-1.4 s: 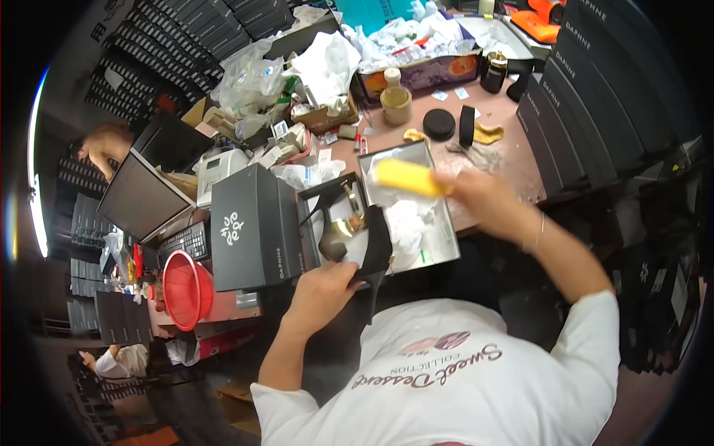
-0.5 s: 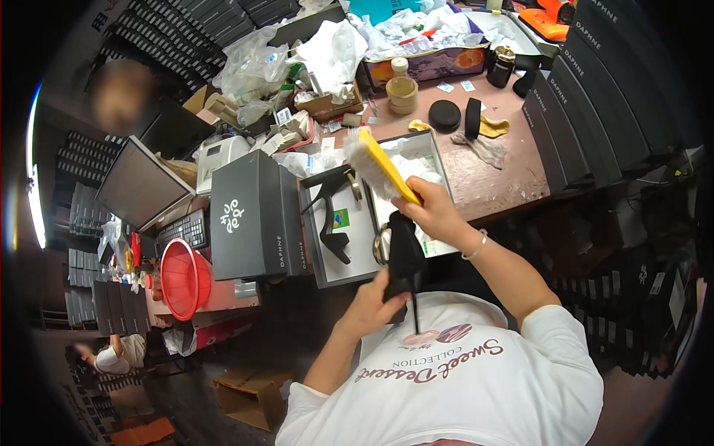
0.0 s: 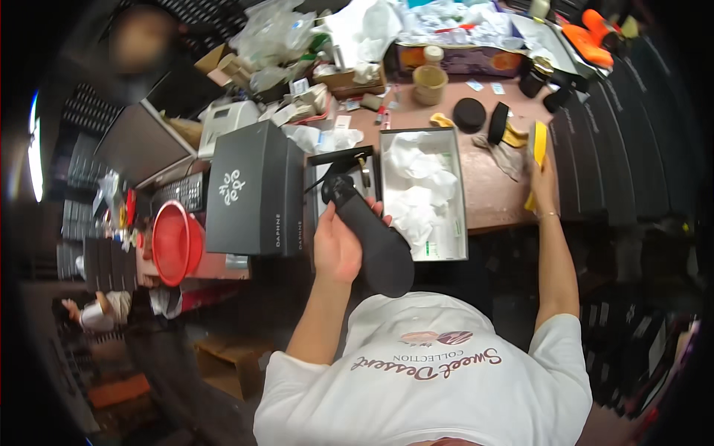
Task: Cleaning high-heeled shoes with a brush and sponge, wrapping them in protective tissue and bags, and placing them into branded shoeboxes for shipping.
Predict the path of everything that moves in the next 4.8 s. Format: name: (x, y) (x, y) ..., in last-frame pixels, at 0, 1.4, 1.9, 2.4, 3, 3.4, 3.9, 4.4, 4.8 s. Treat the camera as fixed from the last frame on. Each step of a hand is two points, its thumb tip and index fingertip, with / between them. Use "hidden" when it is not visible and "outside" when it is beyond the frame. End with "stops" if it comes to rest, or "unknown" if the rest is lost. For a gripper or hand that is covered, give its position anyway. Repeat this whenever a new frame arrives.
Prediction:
black high-heeled sandal with gold ankle strap: (370, 234) (382, 196) (362, 229) (378, 258) (378, 272) (386, 259) (373, 261) (358, 225) (351, 225)
yellow-handled brush: (538, 156) (507, 162) stops
black oblong sponge: (498, 123) hidden hidden (370, 255) (382, 265) (390, 271) (413, 220) (377, 246) (377, 220)
left hand: (331, 204)/(356, 195) (370, 195)/(396, 187) (339, 214)/(375, 209) (353, 261)/(393, 246) (355, 260)/(387, 252) (401, 274)/(404, 268) (378, 261)/(391, 250) (321, 213)/(354, 199) (297, 190)/(331, 178)
right hand: (532, 159)/(537, 151) (404, 242)/(399, 229) (386, 282)/(382, 279) (385, 275)/(376, 260) (396, 291)/(388, 282) (422, 274)/(405, 269) (424, 233)/(414, 217) (387, 275)/(372, 259) (394, 255)/(383, 236)

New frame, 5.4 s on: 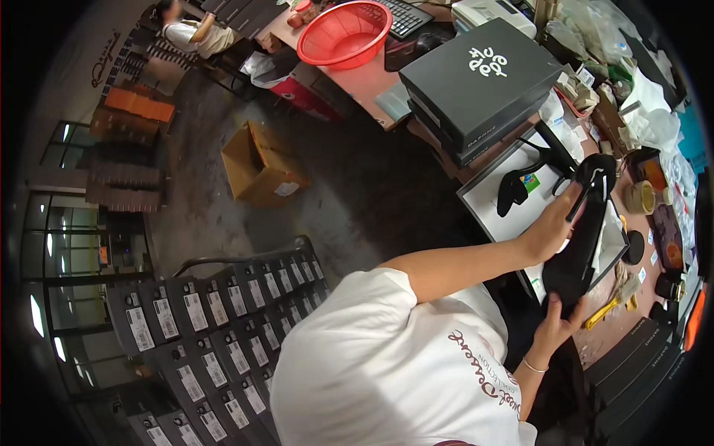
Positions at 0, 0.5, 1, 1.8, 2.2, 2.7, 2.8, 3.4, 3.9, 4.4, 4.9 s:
black high-heeled sandal with gold ankle strap: (580, 236) (565, 203) (555, 198) (537, 191) (541, 194) (545, 215) (546, 215) (566, 253) (559, 254) (555, 261) (552, 259)
black oblong sponge: (529, 248) (521, 273) (542, 274) (644, 306) stops
white foam toe insert: hidden hidden hidden hidden (572, 261) (542, 253) (544, 259) (554, 268) hidden hidden hidden
left hand: (582, 203)/(592, 201) (555, 223)/(566, 215) (549, 216)/(566, 206) (532, 202)/(545, 191) (535, 193)/(548, 203) (538, 236)/(541, 230) (540, 248)/(543, 231) (554, 247)/(561, 255) (556, 255)/(556, 257) (551, 256)/(549, 267) (547, 255)/(547, 265)
right hand: (555, 295)/(578, 284) (555, 313)/(563, 296) (566, 306)/(571, 292) (530, 261)/(535, 251) (560, 278)/(572, 261) (544, 274)/(553, 250) (544, 278)/(551, 256) (535, 299)/(558, 279) (523, 297)/(545, 272) (503, 298)/(527, 284) (505, 300)/(528, 286)

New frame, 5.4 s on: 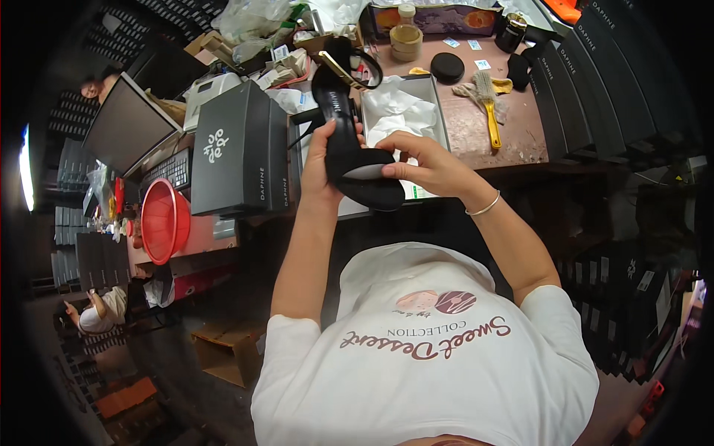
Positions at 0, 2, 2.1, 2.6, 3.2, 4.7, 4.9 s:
black high-heeled sandal with gold ankle strap: (346, 134) (425, 188) (421, 189) (429, 190) (441, 178) (415, 206) (413, 202)
white protective shoe bag: (399, 114) (406, 96) (407, 97) (399, 107) (404, 107) (404, 124) (405, 121)
left hand: (332, 121)/(355, 124) (383, 90)/(380, 83) (375, 94)/(372, 86) (390, 121)/(394, 110) (393, 118)/(391, 109) (378, 170)/(370, 155) (384, 189)/(409, 189)
right hand: (385, 180)/(377, 156) (470, 211)/(420, 185) (456, 203)/(413, 178) (446, 188)/(412, 182) (482, 191)/(438, 196) (429, 204)/(401, 190) (393, 185)/(382, 169)

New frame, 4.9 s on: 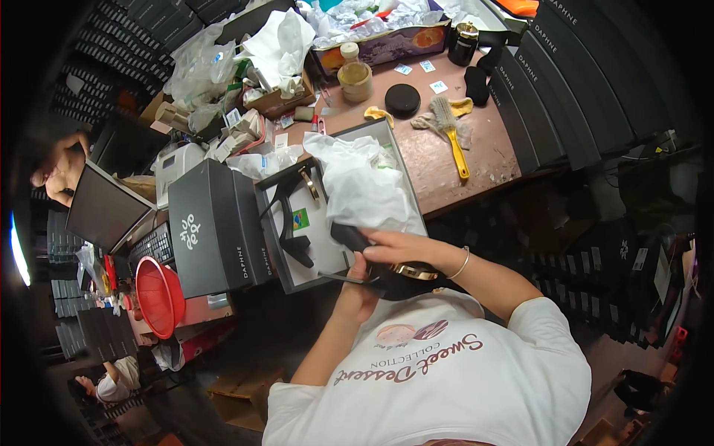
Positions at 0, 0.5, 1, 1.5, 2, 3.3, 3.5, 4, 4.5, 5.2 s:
black high-heeled sandal with gold ankle strap: (385, 262) (356, 237) (340, 226) (357, 251) (343, 247) (337, 250) (322, 265) (318, 302) (321, 299) (300, 250)
black oblong sponge: (476, 86) (473, 79) (467, 105) (390, 271) (377, 301) (464, 117) (478, 140) stops
white protective shoe bag: (363, 184) (360, 171) (344, 174) (344, 186) (331, 190) (360, 168) (350, 185) (334, 204) (330, 196) (372, 186)
left hand: (355, 255)/(380, 247) (345, 235)/(368, 242) (327, 219)/(359, 225) (340, 238)/(368, 242) (314, 224)/(352, 230) (320, 220)/(335, 224) (321, 243)/(336, 257) (321, 284)/(327, 287) (317, 294)/(333, 289) (275, 266)/(327, 250)
right hand: (361, 256)/(349, 234) (468, 91)/(472, 85) (476, 103)/(468, 89) (392, 279)/(376, 265) (396, 296)/(378, 284) (463, 125)/(467, 107) (434, 172)/(431, 161) (353, 195)/(342, 185) (337, 172)/(332, 162) (379, 209)/(373, 204)

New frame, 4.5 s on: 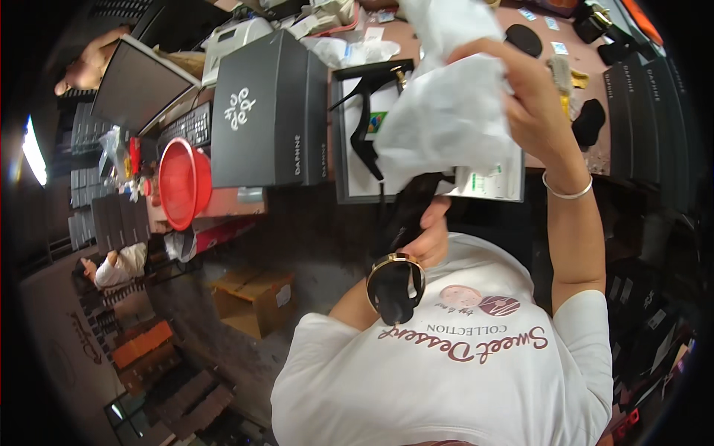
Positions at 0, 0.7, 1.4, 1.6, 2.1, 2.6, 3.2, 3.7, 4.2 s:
black high-heeled sandal with gold ankle strap: (404, 229) (395, 159) (424, 198) (439, 198) (436, 223) (431, 232) (377, 200) (401, 216) (408, 234)
yellow-handled brush: (561, 84) (561, 84) (561, 84) (561, 84) (561, 84) (565, 78) (530, 211) (554, 102) (537, 114)
white foam toe insert: hidden hidden (451, 87) (465, 144) (456, 178) (456, 192) (376, 147) (412, 161) (436, 197)
white protective shoe bag: (448, 106) (468, 114) (504, 93) stops
left hand: (401, 221)/(423, 221) (351, 171)/(433, 169) (394, 202)/(447, 233) (426, 201)/(458, 218) (459, 208)/(463, 174) (438, 202)/(444, 194) (388, 167)/(390, 153) (396, 169)/(410, 140) (412, 174)/(422, 142)
right hand: (475, 79)/(469, 67) (468, 141)/(464, 134) (465, 99)/(450, 87) (467, 121)/(455, 104) (529, 103)/(524, 93) (561, 93)/(573, 74) (550, 238)/(544, 210) (559, 99)/(563, 85) (499, 206)/(498, 191)

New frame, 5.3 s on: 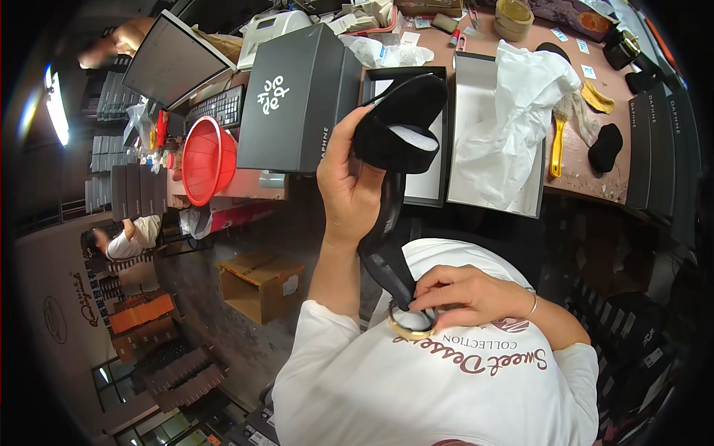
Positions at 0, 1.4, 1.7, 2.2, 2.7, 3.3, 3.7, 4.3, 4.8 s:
black high-heeled sandal with gold ankle strap: (388, 195) (427, 181) (447, 170) (509, 200) (432, 129) (439, 149) (521, 138) (582, 235) (526, 228)
black oblong sponge: (606, 147) (606, 147) (616, 144) (613, 136) (607, 125) (612, 135) stops
white foam toe insert: (414, 137) (435, 140) (481, 130) (523, 206) (400, 70) (422, 111) (539, 98) hidden hidden
white protective shoe bag: (519, 123) (519, 123) (519, 123) (519, 123) (519, 123) (519, 123) (519, 123) (531, 111) (520, 105)
left hand: (392, 151)/(370, 109) (425, 166)/(383, 103) (443, 127)/(427, 83) (504, 177)/(516, 141) (403, 87)/(385, 65) (417, 123)/(395, 103) (484, 161)/(476, 106) (493, 74)/(486, 64) (480, 67)/(470, 69)
right hand: (435, 321)/(416, 305) (569, 154)/(580, 139) (611, 150)/(623, 137) (472, 241)/(463, 228) (599, 151)/(609, 119) (445, 247)/(445, 167) (515, 220)/(541, 146) (590, 329)/(586, 226) (554, 323)/(519, 218)

